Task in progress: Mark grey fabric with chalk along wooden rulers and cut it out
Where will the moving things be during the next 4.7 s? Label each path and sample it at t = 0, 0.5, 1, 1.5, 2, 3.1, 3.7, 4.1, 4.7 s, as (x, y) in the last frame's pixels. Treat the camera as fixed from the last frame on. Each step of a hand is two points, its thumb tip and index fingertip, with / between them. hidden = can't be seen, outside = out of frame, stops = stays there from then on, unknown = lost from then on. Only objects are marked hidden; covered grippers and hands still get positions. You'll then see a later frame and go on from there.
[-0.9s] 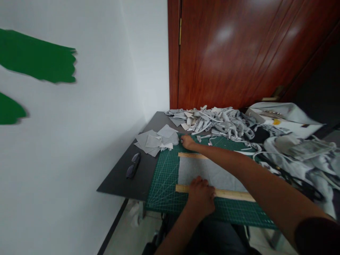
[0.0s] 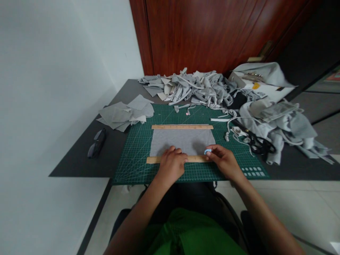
light blue tailor's chalk: (208, 152) (215, 148) (224, 148) (207, 158) (204, 162) (205, 163) (201, 163) hidden hidden
right hand: (206, 152)/(206, 151) (214, 148)/(214, 149) (223, 148)/(222, 148) (208, 161)/(207, 162) (208, 164)/(202, 164) (212, 167)/(204, 164) (206, 165)/(200, 165) (201, 165)/(194, 165) (212, 166)/(206, 167)

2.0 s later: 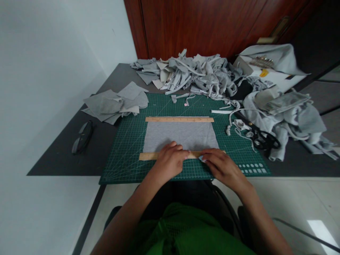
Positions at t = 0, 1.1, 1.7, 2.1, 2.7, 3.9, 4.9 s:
light blue tailor's chalk: (202, 158) (201, 160) (195, 160) hidden hidden (199, 156) (196, 155)
left hand: (182, 156)/(190, 156) (184, 156)/(189, 158) (184, 157)/(190, 159) (184, 157)/(189, 159) (184, 156)/(190, 158) (199, 166)/(191, 161) (216, 184)/(192, 156)
right hand: (207, 161)/(200, 161) (210, 164)/(203, 161) (205, 162)/(198, 162) (199, 162)/(191, 161) (211, 163)/(204, 164) (202, 155)/(202, 155) (199, 152)/(199, 153)

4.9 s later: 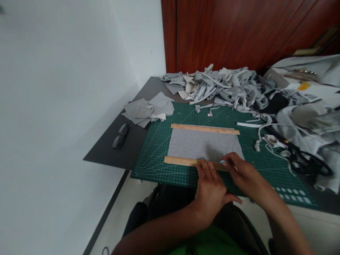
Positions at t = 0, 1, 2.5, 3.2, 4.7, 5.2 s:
light blue tailor's chalk: (223, 162) (222, 175) (225, 175) hidden (229, 175) (229, 176)
wooden ruler: (205, 164) (208, 165) (210, 165) (213, 166) stops
left hand: (240, 199)/(213, 164) (196, 156)/(188, 139) (215, 167)/(209, 158) stops
right hand: (223, 161)/(223, 162) (222, 175)/(215, 171) (223, 175)/(217, 171) unknown

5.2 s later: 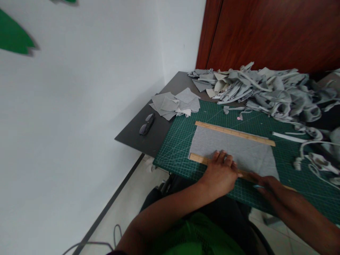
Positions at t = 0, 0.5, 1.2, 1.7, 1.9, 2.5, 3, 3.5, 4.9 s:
light blue tailor's chalk: (258, 187) (274, 181) (298, 173) (302, 182) (298, 186) (299, 185) (299, 186) (300, 186) (265, 173)
wooden ruler: (239, 173) (240, 174) (235, 168) (234, 168) (234, 168) (233, 168) (233, 168) (234, 168) (237, 170)
left hand: (242, 175)/(234, 165) (241, 175)/(233, 164) (236, 171)/(234, 162) (234, 169)/(235, 163) stops

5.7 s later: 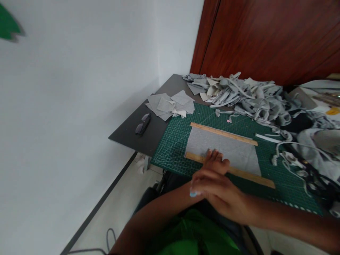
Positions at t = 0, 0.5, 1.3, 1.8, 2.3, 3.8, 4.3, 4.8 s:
light blue tailor's chalk: (193, 194) (187, 153) (185, 156) (185, 157) (185, 158) (185, 155) (185, 159) (187, 140)
left hand: (224, 163)/(223, 164) (225, 161)/(230, 155) unknown
right hand: (203, 192)/(189, 194) (195, 151)/(184, 157) (188, 152)/(189, 157) (189, 154)/(188, 160) (190, 155)/(187, 161) (190, 153)/(187, 158) (188, 157)/(185, 164) (191, 141)/(185, 143)

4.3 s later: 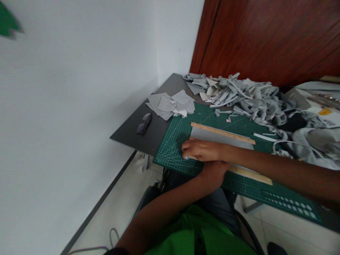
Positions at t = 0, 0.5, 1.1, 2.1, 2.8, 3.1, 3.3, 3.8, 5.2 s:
light blue tailor's chalk: (186, 157) (189, 139) (195, 128) (195, 128) (187, 149) (188, 148) (189, 146) (187, 149) (247, 142)
left hand: (226, 162)/(233, 156) (226, 162)/(230, 157) (224, 169)/(225, 163) (223, 168)/(224, 162) (223, 170)/(226, 162) (224, 169)/(226, 162) (224, 168)/(225, 161) (224, 170)/(226, 164) (191, 141)/(194, 138)
right hand: (189, 155)/(187, 162) (192, 140)/(186, 142) (196, 130)/(192, 129) (196, 129)/(192, 129) (188, 149)/(186, 153) (189, 147)/(187, 151) (188, 146)/(187, 148) (187, 149)/(186, 151) (245, 143)/(244, 144)

